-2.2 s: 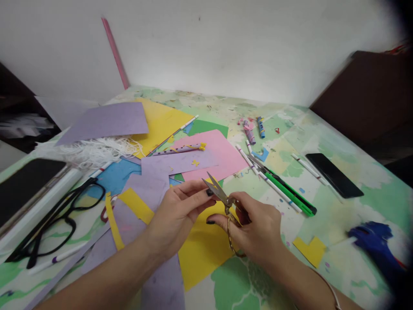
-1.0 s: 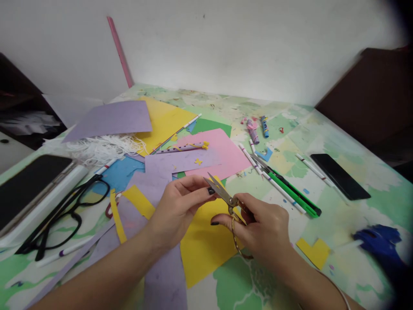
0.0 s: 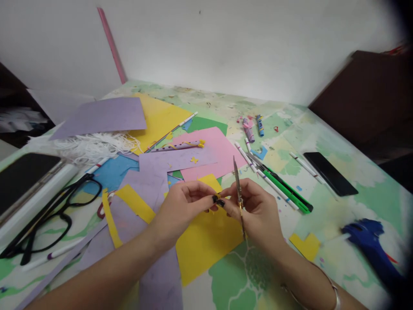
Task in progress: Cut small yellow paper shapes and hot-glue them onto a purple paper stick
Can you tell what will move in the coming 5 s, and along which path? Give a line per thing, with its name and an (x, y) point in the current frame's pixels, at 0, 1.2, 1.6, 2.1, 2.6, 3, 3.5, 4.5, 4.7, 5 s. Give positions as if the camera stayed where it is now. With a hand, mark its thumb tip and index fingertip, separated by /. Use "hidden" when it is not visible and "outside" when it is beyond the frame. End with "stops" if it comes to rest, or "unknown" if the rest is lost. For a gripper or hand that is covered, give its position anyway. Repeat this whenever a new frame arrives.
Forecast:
gold scissors: (240, 200) (228, 202) (228, 202) (228, 202) (229, 202) (229, 203) (229, 203) (230, 199) (235, 194) (237, 194)
small yellow paper piece: (218, 197) (216, 195) (216, 194) (216, 194) (216, 192) (214, 191) (213, 190) (211, 186) (213, 190) (215, 192)
left hand: (220, 199)/(219, 199) (219, 191)/(222, 188) (219, 190)/(224, 187) (219, 190)/(222, 188) (218, 191)/(221, 188) (216, 192)/(217, 189) (215, 191)/(216, 189) (214, 189)/(213, 187) (213, 186)/(210, 185) (215, 190)/(212, 188)
right hand: (221, 199)/(228, 197) (212, 208)/(230, 210) (212, 208)/(230, 212) (212, 207)/(230, 211) (211, 207)/(230, 211) (208, 209)/(231, 211) (209, 209)/(232, 211) (213, 204)/(233, 206) (218, 196)/(233, 199) (221, 199)/(227, 200)

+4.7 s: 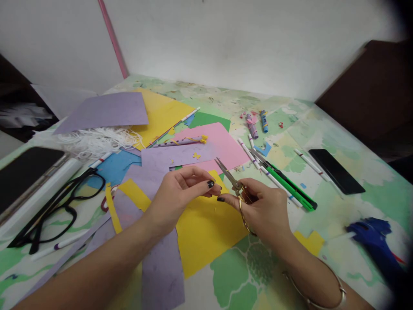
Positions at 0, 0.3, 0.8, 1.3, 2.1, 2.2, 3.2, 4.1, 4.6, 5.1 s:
gold scissors: (237, 189) (240, 190) (242, 197) (247, 189) (232, 200) (232, 200) (233, 205) (234, 205) (231, 204) (231, 203)
small yellow paper piece: (216, 185) (218, 188) (221, 194) (224, 193) (222, 191) (222, 192) (221, 190) (226, 195) stops
left hand: (216, 181)/(213, 181) (218, 186)/(215, 183) (221, 201)/(222, 192) (228, 200)/(224, 196) (223, 190)/(222, 185) (223, 189)/(222, 186) (219, 188)/(222, 189) (224, 197)/(227, 197) (228, 193)/(223, 188) (226, 193)/(222, 187)
right hand: (221, 192)/(235, 195) (224, 194)/(230, 196) (226, 199)/(225, 198) (226, 192)/(228, 194) (213, 205)/(233, 209) (213, 205)/(233, 209) (211, 208)/(232, 208) stops

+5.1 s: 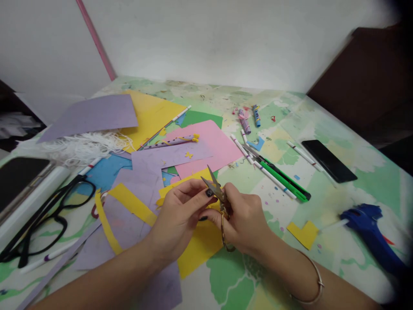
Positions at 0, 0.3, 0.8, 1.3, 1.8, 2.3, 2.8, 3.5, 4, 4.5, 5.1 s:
small yellow paper piece: (214, 192) (213, 192) (210, 189) (208, 187) (207, 183) (205, 181) (203, 179) (202, 178) (202, 178) stops
left hand: (215, 191)/(213, 184) (214, 190)/(211, 186) (212, 188)/(211, 184) (209, 187)/(210, 183) (207, 184)/(208, 181) (208, 181)/(211, 181) (207, 179)/(211, 179) (204, 180)/(208, 178) (205, 181)/(208, 179) stops

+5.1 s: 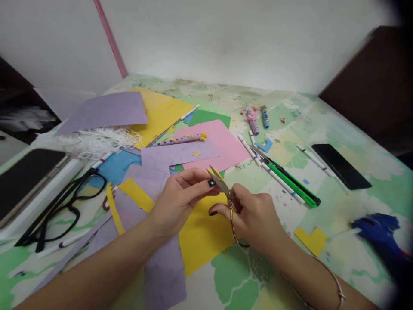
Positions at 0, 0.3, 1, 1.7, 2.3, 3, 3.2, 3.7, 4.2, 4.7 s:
left hand: (216, 182)/(214, 180) (216, 181)/(215, 181) (216, 181)/(215, 180) (217, 182)/(216, 181) (214, 181)/(216, 181) (213, 182)/(215, 181) (213, 181)/(215, 180) (210, 180)/(214, 178) (210, 177)/(211, 176) (210, 175)/(211, 174)

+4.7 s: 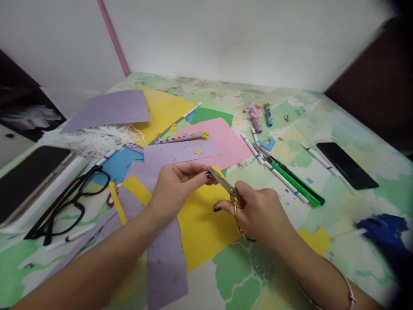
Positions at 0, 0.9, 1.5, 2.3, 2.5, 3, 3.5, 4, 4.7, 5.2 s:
gold scissors: (234, 194) (246, 182) (248, 175) (255, 188) stops
small yellow paper piece: (212, 173) (211, 172) (217, 177) (224, 188) (225, 186) (226, 188) (226, 189) (223, 189) (225, 191) (217, 181)
left hand: (212, 172)/(213, 172) (210, 169)/(211, 169) (217, 177)/(217, 177) (222, 188)/(222, 187) (217, 189)/(225, 186) (218, 190)/(225, 187) (220, 192)/(228, 190) (221, 187)/(224, 189) (224, 193)/(223, 192) (218, 184)/(216, 185)
right hand: (216, 202)/(237, 203) (226, 188)/(247, 191) (246, 177)/(237, 173) (229, 188)/(226, 190) (231, 186)/(229, 188) (227, 190)/(226, 187) (229, 191)/(227, 190) (231, 192)/(230, 194) (233, 193)/(231, 193) (234, 180)/(230, 179)

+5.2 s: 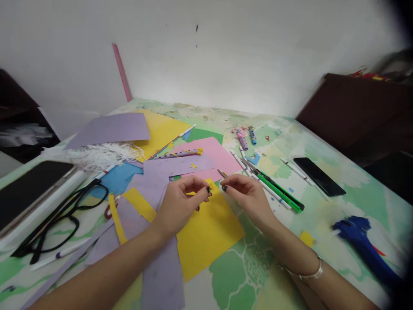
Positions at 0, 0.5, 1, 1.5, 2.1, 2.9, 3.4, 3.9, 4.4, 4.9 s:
small yellow paper piece: (211, 189) (220, 222) (205, 203) (154, 255) (258, 291) (254, 263) (251, 260) (250, 260) (265, 258) (268, 267)
small yellow paper flower cutout: (194, 166) (194, 168) (195, 170) (195, 172) (258, 267) (261, 266) (261, 266) (259, 264) (280, 261) (277, 268)
left hand: (211, 191)/(210, 193) (218, 222)/(219, 223) (199, 205)/(199, 205) (151, 260)/(149, 250) (251, 298)/(249, 290) (250, 265)/(248, 262) (249, 264)/(245, 262) (248, 263)/(245, 262) (265, 263)/(260, 261) (267, 276)/(264, 278)
right hand: (225, 188)/(222, 187) (190, 161)/(192, 159) (205, 173)/(206, 168) (192, 166)/(194, 161) (266, 258)/(255, 258) (352, 252)/(368, 245) (312, 262)/(298, 255) (265, 258)/(259, 263) (281, 260)/(282, 258) (279, 270)/(283, 275)

